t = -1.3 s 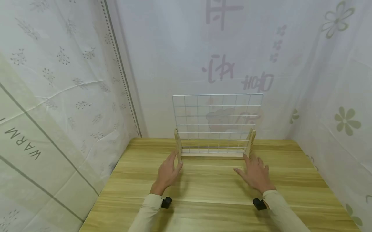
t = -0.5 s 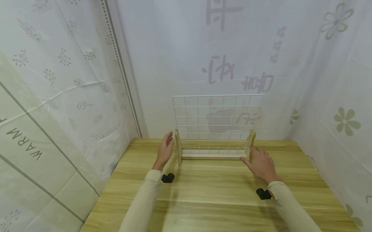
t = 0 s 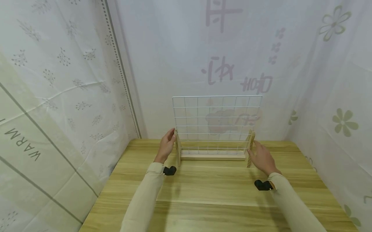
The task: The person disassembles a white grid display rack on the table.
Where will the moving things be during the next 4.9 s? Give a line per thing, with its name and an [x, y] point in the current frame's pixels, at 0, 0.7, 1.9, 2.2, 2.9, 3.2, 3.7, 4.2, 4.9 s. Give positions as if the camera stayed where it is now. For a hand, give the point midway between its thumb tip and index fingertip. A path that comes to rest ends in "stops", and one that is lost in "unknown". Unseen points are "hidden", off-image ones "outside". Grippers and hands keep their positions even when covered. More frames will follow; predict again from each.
white wire grid panel: [215, 128] [215, 128] [214, 128] [213, 129] [211, 130] [210, 131] [208, 132] stops
wooden rack base: [213, 156] [213, 156] [212, 157] [212, 158] [210, 159] [209, 159] stops
left hand: [170, 132] [171, 130] [171, 135] [169, 138] [168, 144] [168, 147] [167, 150] stops
right hand: [248, 146] [251, 131] [249, 129] [247, 128] [241, 125] [240, 125] [238, 124] [238, 122] [233, 125]

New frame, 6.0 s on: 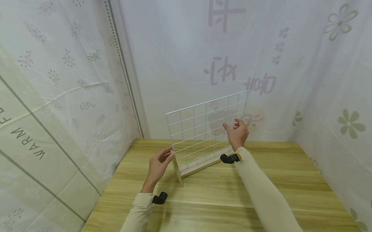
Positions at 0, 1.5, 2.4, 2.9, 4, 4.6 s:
white wire grid panel: [209, 133] [210, 134] [209, 130] [209, 126] [210, 112] [211, 102]
right hand: [227, 121] [225, 121] [225, 118] [226, 113] [229, 101] [231, 90]

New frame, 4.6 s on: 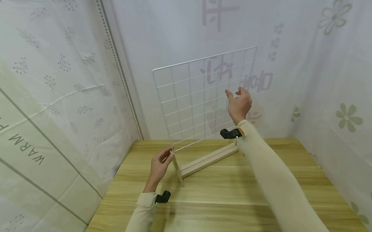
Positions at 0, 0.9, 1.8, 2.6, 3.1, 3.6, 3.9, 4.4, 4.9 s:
white wire grid panel: [208, 101] [222, 98] [242, 122] [252, 137] [255, 143] [253, 146] [252, 146] [252, 147] [252, 151]
left hand: [169, 152] [170, 152] [170, 151] [170, 152] [170, 153] [170, 156] [170, 158] [170, 162] [170, 168]
right hand: [228, 89] [246, 84] [262, 111] [272, 127] [275, 132] [273, 138] [273, 138] [273, 138] [273, 143]

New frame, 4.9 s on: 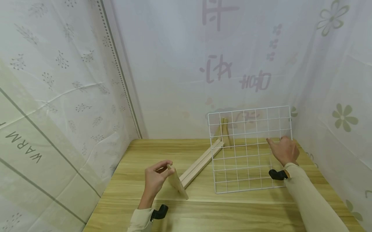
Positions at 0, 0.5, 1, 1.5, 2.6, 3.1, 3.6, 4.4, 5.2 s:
white wire grid panel: [251, 151] [251, 153] [250, 154] [251, 156] [250, 163] [249, 169] [250, 172] stops
left hand: [169, 167] [170, 174] [173, 177] [179, 181] [188, 184] [189, 184] [192, 184] stops
right hand: [271, 144] [271, 145] [270, 147] [270, 149] [266, 157] [265, 163] [265, 166] stops

